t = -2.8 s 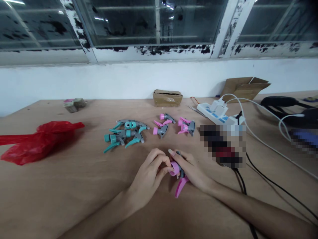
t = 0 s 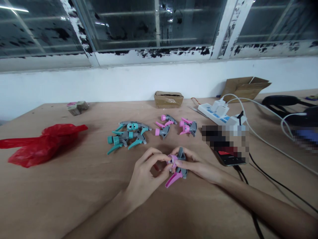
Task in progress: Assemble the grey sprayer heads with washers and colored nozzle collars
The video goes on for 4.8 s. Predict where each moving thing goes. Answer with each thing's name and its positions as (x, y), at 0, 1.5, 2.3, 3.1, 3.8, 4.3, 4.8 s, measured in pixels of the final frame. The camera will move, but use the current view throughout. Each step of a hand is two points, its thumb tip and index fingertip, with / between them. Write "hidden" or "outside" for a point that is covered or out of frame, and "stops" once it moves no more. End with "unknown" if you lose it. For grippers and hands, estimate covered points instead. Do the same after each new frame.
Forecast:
grey sprayer head with pink collar and trigger: (178, 165) (177, 164) (177, 164) (175, 167) (180, 170) (180, 172) (184, 172)
small white washer: (170, 160) hidden hidden hidden (181, 163) (177, 168) (173, 167)
left hand: (169, 165)/(172, 163) (170, 165)/(171, 162) (170, 165)/(169, 166) (171, 166)/(174, 163) (174, 175)/(176, 168) (175, 176)/(175, 167) (175, 173)/(178, 163)
right hand: (175, 164)/(171, 160) (175, 167)/(171, 160) (173, 168)/(172, 163) (176, 165)/(172, 161) (186, 162)/(175, 163) (182, 166)/(174, 164) (177, 160)/(174, 166)

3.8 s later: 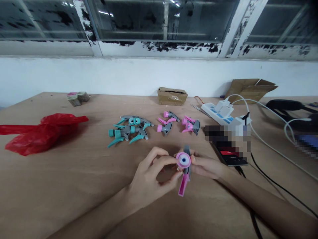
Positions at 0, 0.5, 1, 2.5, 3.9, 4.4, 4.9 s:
grey sprayer head with pink collar and trigger: (185, 166) (185, 169) (188, 169) (193, 159) (195, 150) (194, 139) (200, 142)
small white washer: (184, 160) (180, 164) (175, 163) hidden hidden hidden hidden
left hand: (177, 172)/(179, 165) (178, 173)/(178, 164) (177, 169)/(182, 159) (173, 166)/(175, 151) (165, 151)/(169, 163) (163, 150)/(166, 160) (164, 152)/(167, 162)
right hand: (190, 159)/(178, 160) (185, 163)/(176, 160) (180, 156)/(176, 162) (183, 153)/(184, 161) (185, 143)/(187, 145) (180, 125)/(183, 120) (157, 132)/(159, 126)

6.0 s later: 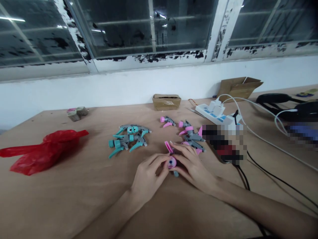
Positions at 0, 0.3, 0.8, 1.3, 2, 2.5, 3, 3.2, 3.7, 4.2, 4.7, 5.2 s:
left hand: (168, 164)/(173, 161) (167, 164)/(172, 161) (169, 161)/(173, 161) (168, 161)/(172, 162) (170, 167)/(173, 158) (176, 171)/(177, 156) (172, 168)/(177, 156) (171, 167)/(179, 156) (169, 168)/(180, 158) (170, 167)/(180, 158) (170, 164)/(179, 154) (173, 165)/(180, 161)
right hand: (173, 167)/(168, 157) (174, 166)/(170, 158) (174, 164)/(170, 157) (173, 165)/(170, 157) (174, 168)/(168, 157) (178, 168)/(170, 156) (177, 170)/(168, 167) (176, 166)/(171, 165) (174, 165)/(172, 165) (176, 163)/(177, 164) (177, 161)/(175, 160) (177, 159)/(177, 160)

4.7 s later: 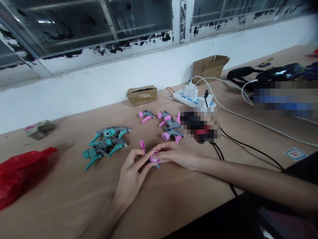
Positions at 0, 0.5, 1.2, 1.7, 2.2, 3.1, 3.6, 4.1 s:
left hand: (150, 162)/(156, 150) (153, 163)/(158, 157) (153, 160)/(151, 152) (153, 162)/(153, 152) (152, 161)/(152, 152) (153, 160)/(153, 153) stops
right hand: (154, 158)/(152, 157) (155, 156)/(154, 156) (152, 158)/(153, 154) (158, 157)/(157, 158) (158, 161)/(153, 163) (158, 155)/(155, 159) (156, 156)/(154, 160) (154, 165)/(156, 164)

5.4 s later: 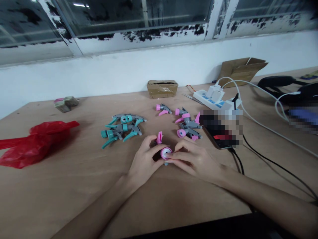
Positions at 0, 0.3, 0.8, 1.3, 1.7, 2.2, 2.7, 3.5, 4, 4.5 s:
grey sprayer head with pink collar and trigger: (165, 151) (166, 152) (167, 152) (166, 153) (166, 153) (166, 151) (164, 151) (164, 150) (162, 148) (157, 146)
left hand: (167, 156)/(169, 149) (169, 156)/(169, 150) (168, 157)/(170, 150) (167, 156)/(169, 150) (167, 157)/(169, 150) (168, 157)/(169, 149) (167, 157)/(167, 150) (163, 154)/(164, 148) (161, 152)/(163, 145) (160, 149)/(161, 141)
right hand: (173, 160)/(168, 159) (173, 155)/(171, 155) (175, 155)/(173, 156) (172, 155)/(172, 154) (171, 156)/(168, 155) (173, 156)/(173, 155) (169, 158)/(163, 155) (168, 152)/(168, 157) (166, 150)/(164, 155) (166, 150)/(163, 151)

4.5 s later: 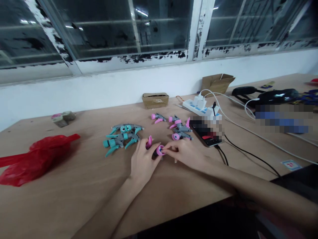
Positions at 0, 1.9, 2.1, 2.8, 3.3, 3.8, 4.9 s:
grey sprayer head with pink collar and trigger: (157, 150) (173, 131) stops
grey sprayer head with pink collar and trigger: (158, 118) hidden (154, 117) (175, 156) (177, 165) stops
left hand: (160, 152)/(160, 145) (157, 147)/(156, 142) (153, 145)/(154, 143) (167, 157)/(167, 153) (172, 166)/(166, 159) (172, 166)/(166, 157) (171, 164)/(173, 160)

